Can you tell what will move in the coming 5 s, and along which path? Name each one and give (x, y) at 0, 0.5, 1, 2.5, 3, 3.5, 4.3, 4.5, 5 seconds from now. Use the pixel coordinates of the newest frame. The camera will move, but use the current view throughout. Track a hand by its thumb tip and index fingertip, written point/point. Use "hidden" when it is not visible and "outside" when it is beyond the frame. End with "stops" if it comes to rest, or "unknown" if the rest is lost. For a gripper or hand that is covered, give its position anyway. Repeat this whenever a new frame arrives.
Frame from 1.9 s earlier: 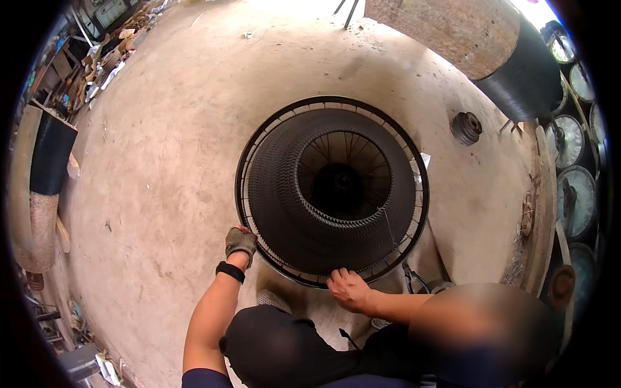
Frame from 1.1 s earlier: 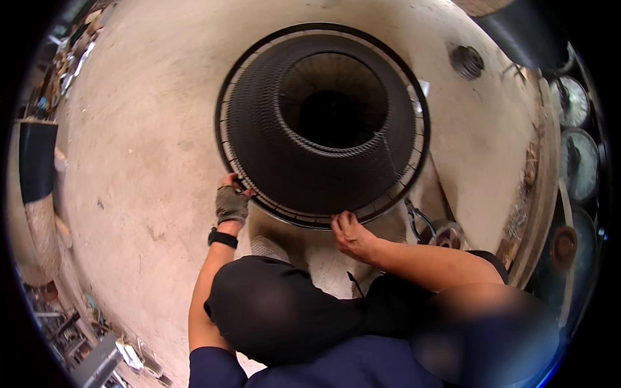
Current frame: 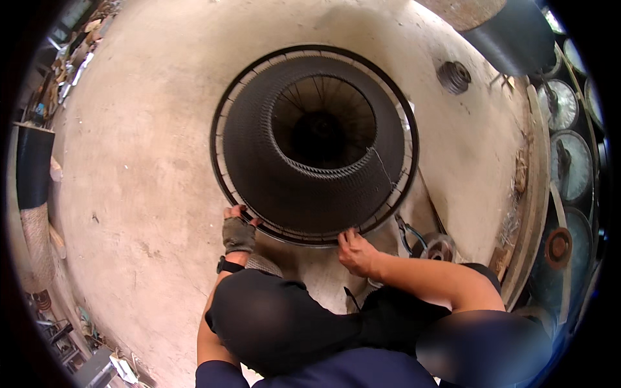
thin bent metal wire: hidden hidden hidden hidden (477, 194) (429, 203) (399, 124) (390, 120) (343, 124)
left hand: (257, 221)/(242, 207) (263, 191)/(252, 175) (267, 161)/(263, 137) (323, 113)/(320, 94) (467, 156)/(486, 126) (383, 201)/(375, 214) (227, 115)/(231, 115) (222, 102)/(228, 110) (238, 94)/(234, 93)
right hand: (347, 259)/(349, 249) (374, 235)/(371, 231) (463, 267)/(464, 260) (453, 305)/(451, 304) (479, 242)/(476, 239) (471, 211)/(467, 209) (473, 169)/(470, 174) (448, 160)/(443, 166) (362, 140)/(359, 144)

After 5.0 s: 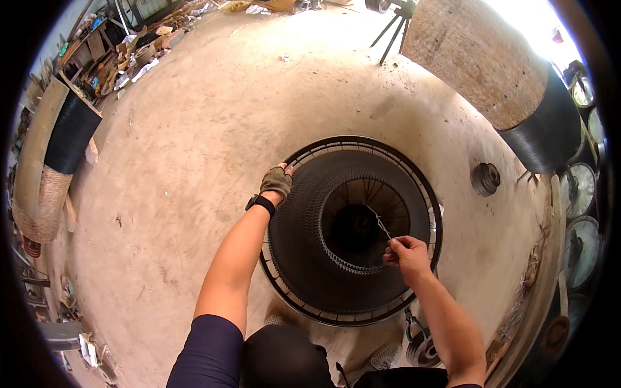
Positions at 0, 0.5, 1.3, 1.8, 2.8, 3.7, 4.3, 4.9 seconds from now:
thin bent metal wire: (379, 222) (367, 222) (364, 225) (362, 225) (363, 230) (349, 192) (331, 185) (332, 188)
left hand: (291, 167)/(286, 164) (291, 170)/(289, 168) (295, 166)/(285, 167) (279, 171)/(284, 169) (285, 168)/(285, 168) (274, 163)/(270, 162) (294, 162)/(290, 160) (302, 175)/(302, 174)
right hand: (393, 240)/(388, 243) (374, 231)/(370, 235) (373, 236)/(370, 238) (371, 237)/(368, 240) (370, 238)/(368, 237) (352, 198)/(350, 198) (318, 170)/(321, 171) (320, 176)/(322, 172)

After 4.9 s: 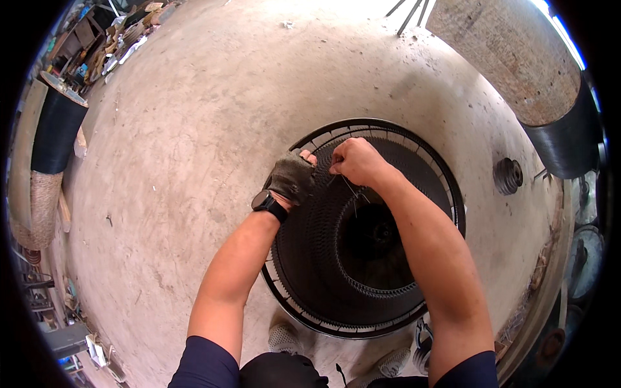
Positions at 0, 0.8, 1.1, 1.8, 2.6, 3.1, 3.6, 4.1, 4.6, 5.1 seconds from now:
thin metal wire: hidden hidden hidden hidden hidden hidden hidden (511, 304) (438, 323) (336, 217)
left hand: (312, 167)/(310, 165) (313, 165)/(309, 165) (311, 161)/(307, 160) (297, 167)/(288, 151) (458, 195)/(472, 170) (359, 209)/(367, 185) (437, 279)/(451, 265) (504, 317)/(513, 310) (466, 340)/(474, 333) (352, 221)/(355, 223)
right hand: (334, 171)/(336, 165) (340, 154)/(343, 152) (335, 158)/(340, 154) (367, 184)/(360, 153) (441, 383)/(443, 382) (481, 323)/(488, 321) (506, 303)/(506, 301) (515, 316)/(521, 308) (497, 333)/(501, 324) (399, 244)/(401, 217)

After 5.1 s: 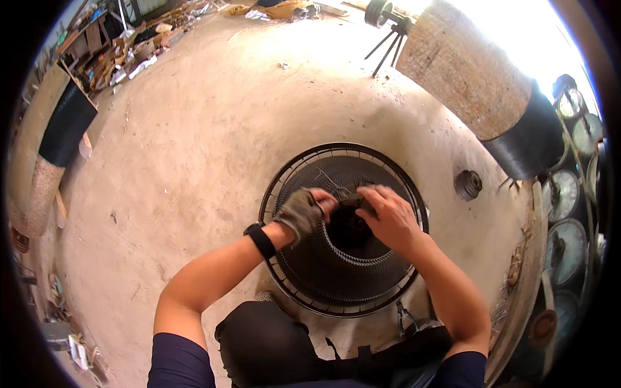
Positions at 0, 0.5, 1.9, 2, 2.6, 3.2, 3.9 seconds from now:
thin metal wire: (325, 201) (321, 177) (280, 180) (280, 180) (300, 198) (310, 186) (310, 188)
left hand: (336, 202)/(338, 205) (317, 180)/(323, 188) (326, 187)/(326, 183) (327, 187)/(326, 183) (321, 187)/(326, 189) (309, 189)/(322, 182) (318, 191)/(313, 190)
right hand: (368, 211)/(367, 192) (355, 179)/(349, 154) (334, 193)/(338, 190) (334, 193)/(338, 189) (332, 193)/(336, 191) stops

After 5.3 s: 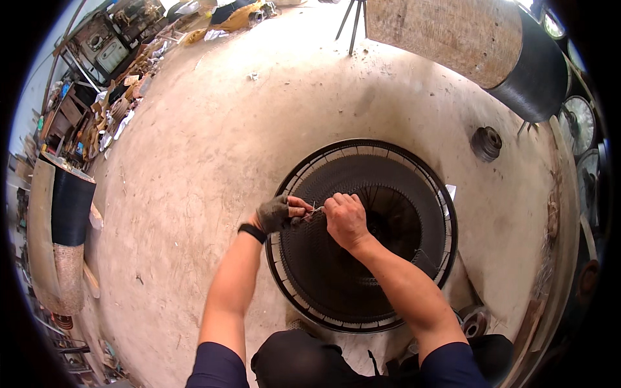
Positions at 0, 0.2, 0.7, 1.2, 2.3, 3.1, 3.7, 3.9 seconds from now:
thin bent metal wire: (320, 208) (318, 210) (322, 206) (325, 205) (328, 209) (331, 208) stops
thin metal wire: (304, 216) (299, 228) (308, 210) (307, 204) (290, 207) (284, 190) (294, 187) (308, 192)
left hand: (303, 211)/(311, 210) (301, 217)/(309, 212) (314, 209)/(305, 208) (309, 202)/(300, 205) (291, 209)/(286, 210) (289, 187)/(289, 178) (296, 188)/(294, 191) (304, 188)/(299, 193)
right hand: (327, 208)/(330, 211) (325, 210)/(329, 212) (328, 207)/(332, 210) (335, 209)/(334, 207) (340, 214)/(342, 201) (304, 195)/(307, 192) (308, 185)/(310, 181) (313, 184)/(315, 182)

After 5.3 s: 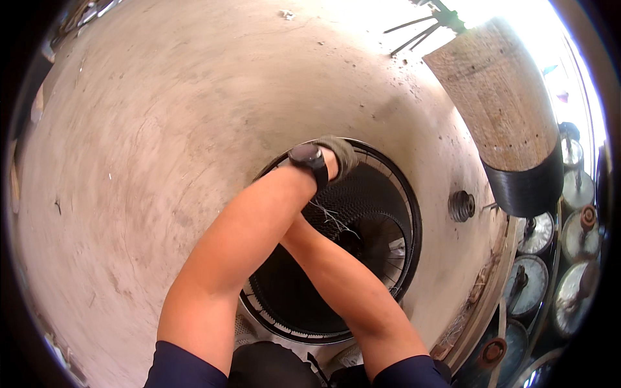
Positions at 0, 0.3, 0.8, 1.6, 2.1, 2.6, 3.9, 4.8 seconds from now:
black mesh cone on spoked wheel rim: (332, 241) (335, 251) (339, 253) (334, 252) (336, 253) (328, 246) (350, 260) (335, 252)
thin metal wire: (316, 205) (302, 206) (293, 206) (396, 316) stops
left hand: (338, 158)/(337, 158) (315, 190)/(318, 176) (266, 199)/(262, 189) (212, 271)/(211, 265) (264, 274)/(270, 263) (338, 325)/(357, 302) (348, 320)/(369, 300) (339, 341)/(350, 333)
right hand: (252, 199)/(249, 184) (294, 252)/(291, 234) (331, 303)/(341, 302) (356, 315)/(366, 306) (418, 297)/(425, 285) (408, 276)/(409, 275) (415, 248)/(415, 249) (402, 296)/(404, 296)

